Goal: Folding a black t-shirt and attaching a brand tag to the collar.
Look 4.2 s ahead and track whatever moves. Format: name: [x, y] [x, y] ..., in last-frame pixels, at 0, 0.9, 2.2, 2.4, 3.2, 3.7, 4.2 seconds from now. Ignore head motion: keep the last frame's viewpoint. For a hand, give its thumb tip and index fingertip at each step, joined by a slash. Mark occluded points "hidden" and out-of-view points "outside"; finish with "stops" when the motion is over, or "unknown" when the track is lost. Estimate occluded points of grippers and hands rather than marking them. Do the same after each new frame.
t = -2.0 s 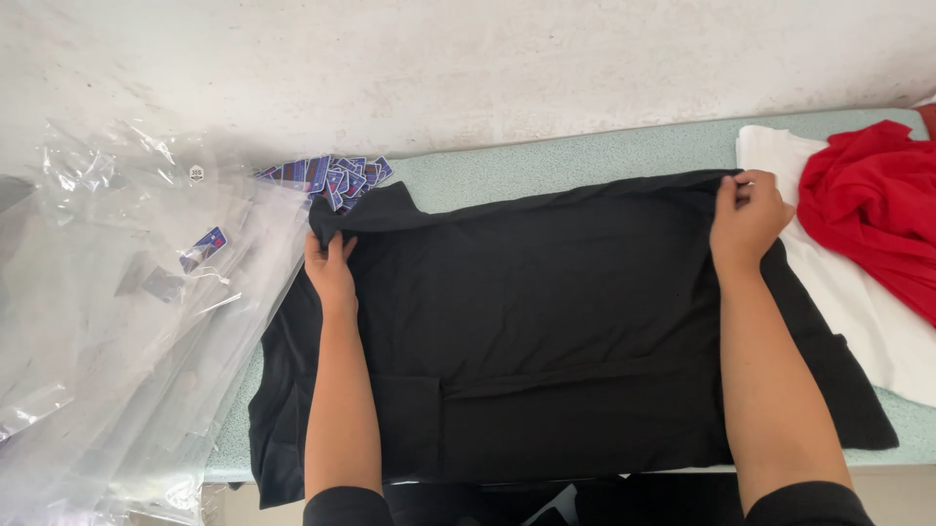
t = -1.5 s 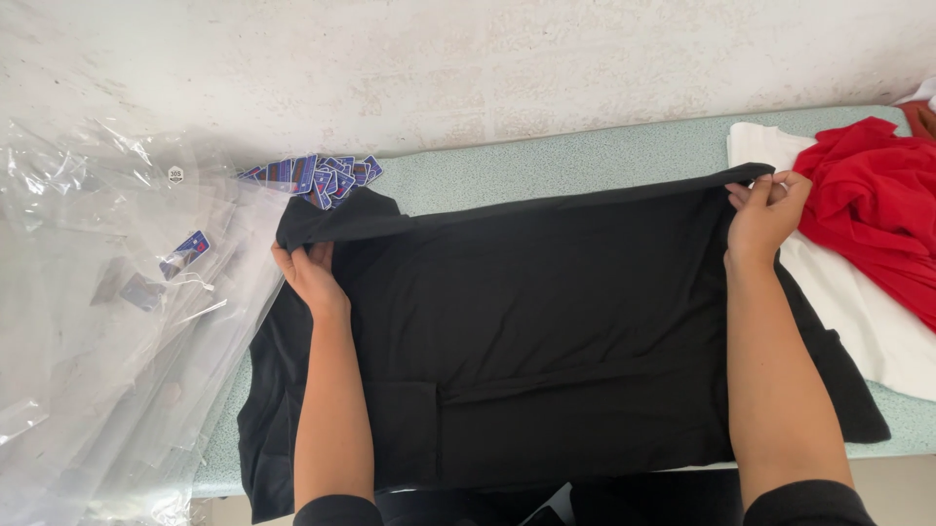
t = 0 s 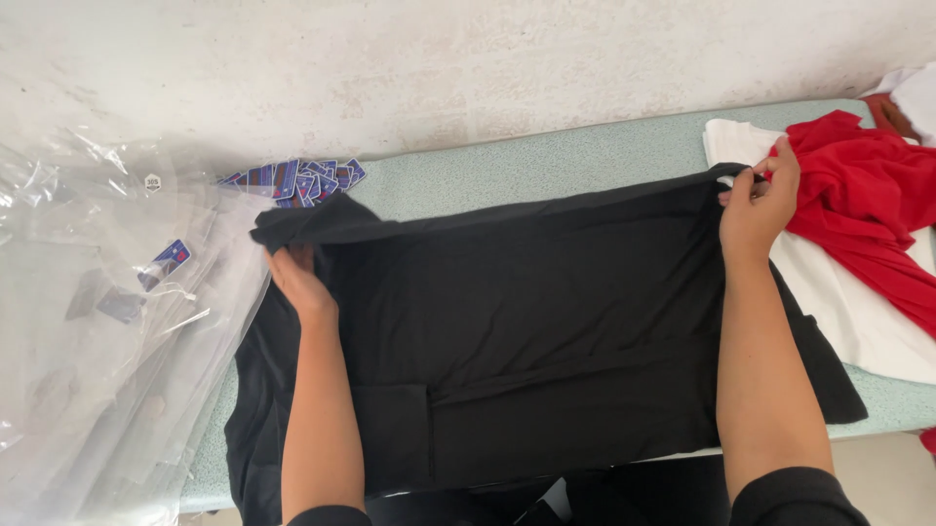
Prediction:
black t-shirt: [534, 343] [536, 351] [535, 345] [527, 359] [516, 361] [525, 356] [525, 356]
left hand: [277, 245]/[271, 221] [254, 262]/[279, 263] [287, 344]/[276, 347] [274, 346]/[264, 362] [266, 382]/[233, 342] [349, 335]/[325, 296] [319, 311]/[275, 282]
right hand: [753, 174]/[756, 179] [742, 191]/[752, 217] [621, 221]/[636, 222] [569, 231]/[577, 232] [387, 345]/[388, 337] [369, 399]/[368, 364] [647, 284]/[670, 252]

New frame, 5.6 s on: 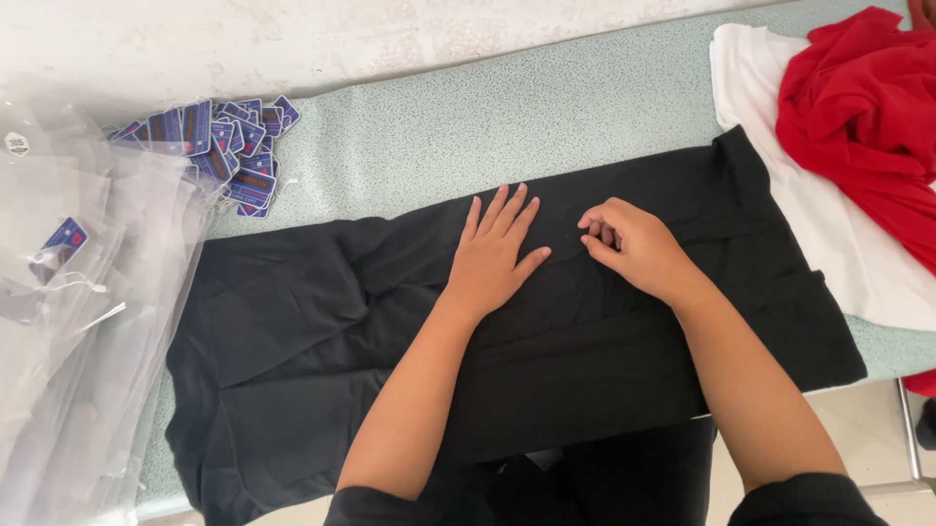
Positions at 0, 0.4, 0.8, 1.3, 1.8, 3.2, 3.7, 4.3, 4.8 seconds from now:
black t-shirt: [519, 324] [519, 324] [519, 324] [519, 324] [519, 324] [510, 383] [575, 352] [628, 303] [541, 311]
left hand: [549, 249]/[536, 202] [549, 249]/[537, 200] [550, 249]/[538, 201] [537, 227]/[537, 192] [552, 436]/[590, 378] [220, 522]/[245, 487] [336, 363]/[352, 333] [586, 255]/[572, 206] [474, 382]/[417, 341]
right hand: [588, 241]/[586, 232] [584, 235]/[585, 234] [606, 210]/[602, 214] [697, 219]/[699, 228] [560, 501]/[539, 445] outside [561, 423]/[523, 408] [816, 368]/[770, 331] [641, 220]/[639, 213]

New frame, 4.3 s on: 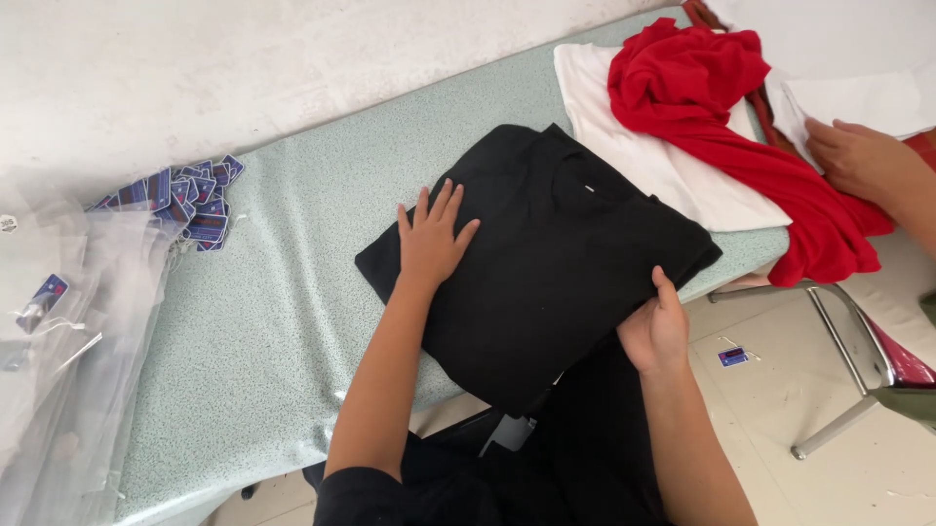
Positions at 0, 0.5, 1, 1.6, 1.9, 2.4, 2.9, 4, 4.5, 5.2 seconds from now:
black t-shirt: [534, 263] [464, 286] [469, 284] [470, 269] [484, 276] [481, 284] [478, 280] [460, 285] [467, 284] [472, 281]
left hand: [477, 221]/[461, 188] [400, 334]/[350, 313] [338, 273]/[294, 266] [278, 229]/[283, 234] [326, 219]/[317, 214] [338, 259]/[338, 266] [352, 256]/[344, 270] [424, 311]/[434, 295] [409, 418]/[412, 377] [426, 434]/[433, 414]
right hand: [660, 262]/[632, 250] [511, 184]/[518, 185] [495, 182]/[519, 155] [555, 119]/[557, 95] [527, 154]/[544, 133] [510, 176]/[540, 164] [526, 172]/[546, 144] [383, 160]/[383, 174] [361, 238]/[335, 229] [331, 220]/[343, 213]

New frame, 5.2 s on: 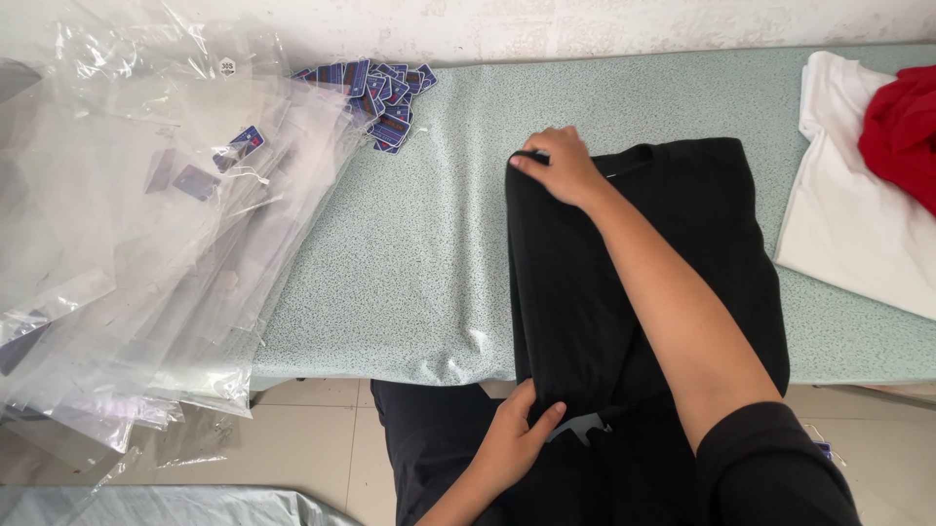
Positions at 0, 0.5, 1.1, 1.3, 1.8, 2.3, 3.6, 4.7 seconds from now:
black t-shirt: [643, 273] [642, 276] [619, 275] [610, 268] [606, 266] [606, 255] [610, 248] [610, 248]
left hand: [562, 404]/[567, 388] [541, 411]/[548, 395] [531, 408]/[525, 416] [535, 408]/[530, 404] [530, 402]/[529, 395] [527, 393]/[501, 408] [653, 336]/[612, 271] [613, 303]/[570, 235]
right hand: [513, 161]/[521, 159] [513, 138]/[529, 136] [530, 196]/[520, 168] [634, 154]/[616, 148] [592, 177]/[595, 155] [771, 371]/[779, 371] [704, 302]/[708, 291] [673, 284]/[701, 250]

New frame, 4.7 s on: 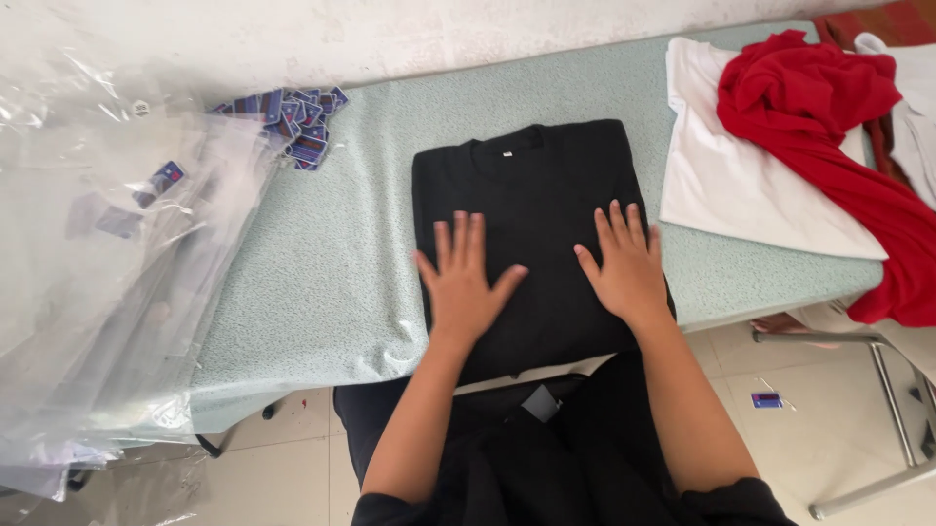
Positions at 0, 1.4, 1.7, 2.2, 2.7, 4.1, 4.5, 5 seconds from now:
blue brand tag with white string: hidden [390, 158] [389, 159] [383, 178] [439, 184] [434, 185] [422, 179] [421, 178]
left hand: [525, 271]/[478, 216] [387, 157]/[384, 157] [389, 155]/[356, 136] [398, 178]/[372, 161] [433, 177]/[416, 156] [438, 184]/[442, 177] [427, 174]/[425, 166] [423, 172]/[420, 165]
right hand: [577, 248]/[599, 215] [477, 176]/[472, 153] [477, 180]/[471, 156] [478, 180]/[473, 155] [452, 193]/[449, 184] [459, 187]/[454, 184] [469, 169]/[461, 168] [464, 186]/[445, 188]

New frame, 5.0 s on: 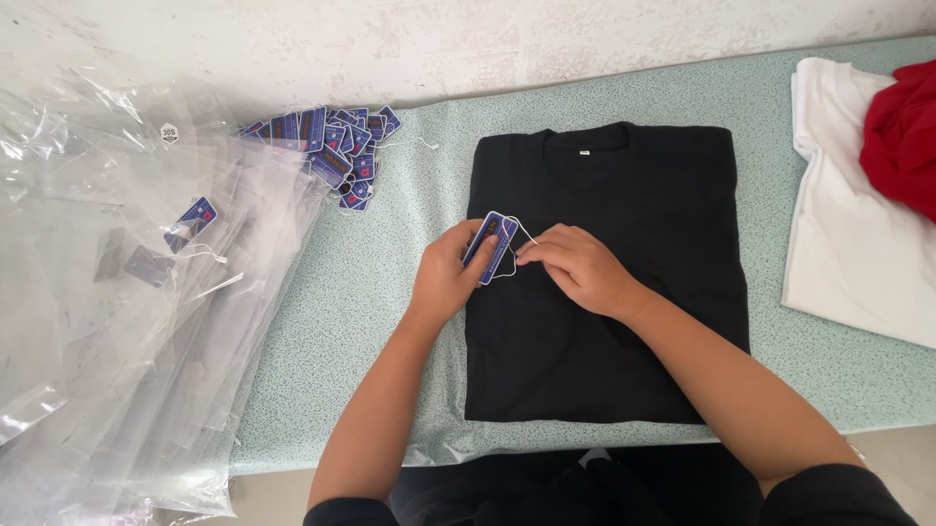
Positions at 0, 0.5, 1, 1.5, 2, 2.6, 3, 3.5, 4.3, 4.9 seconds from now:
blue brand tag with white string: [490, 247] [492, 245] [491, 245] [494, 249] [481, 241] [521, 302] [561, 321] stops
left hand: [493, 241]/[488, 227] [501, 240]/[497, 228] [498, 239]/[496, 226] [503, 244]/[502, 231] [484, 230]/[485, 219] [519, 282]/[521, 265] [524, 230]/[530, 218] [569, 241]/[568, 225] [563, 232]/[561, 223] [546, 222]/[546, 221]
right hand: [541, 257]/[519, 261] [532, 269]/[507, 270] [529, 274]/[502, 275] [524, 280]/[499, 277] [528, 285]/[503, 292] [587, 212]/[571, 210] [561, 235]/[545, 242] [577, 225]/[566, 240] [575, 226]/[550, 223] [580, 227]/[563, 201]

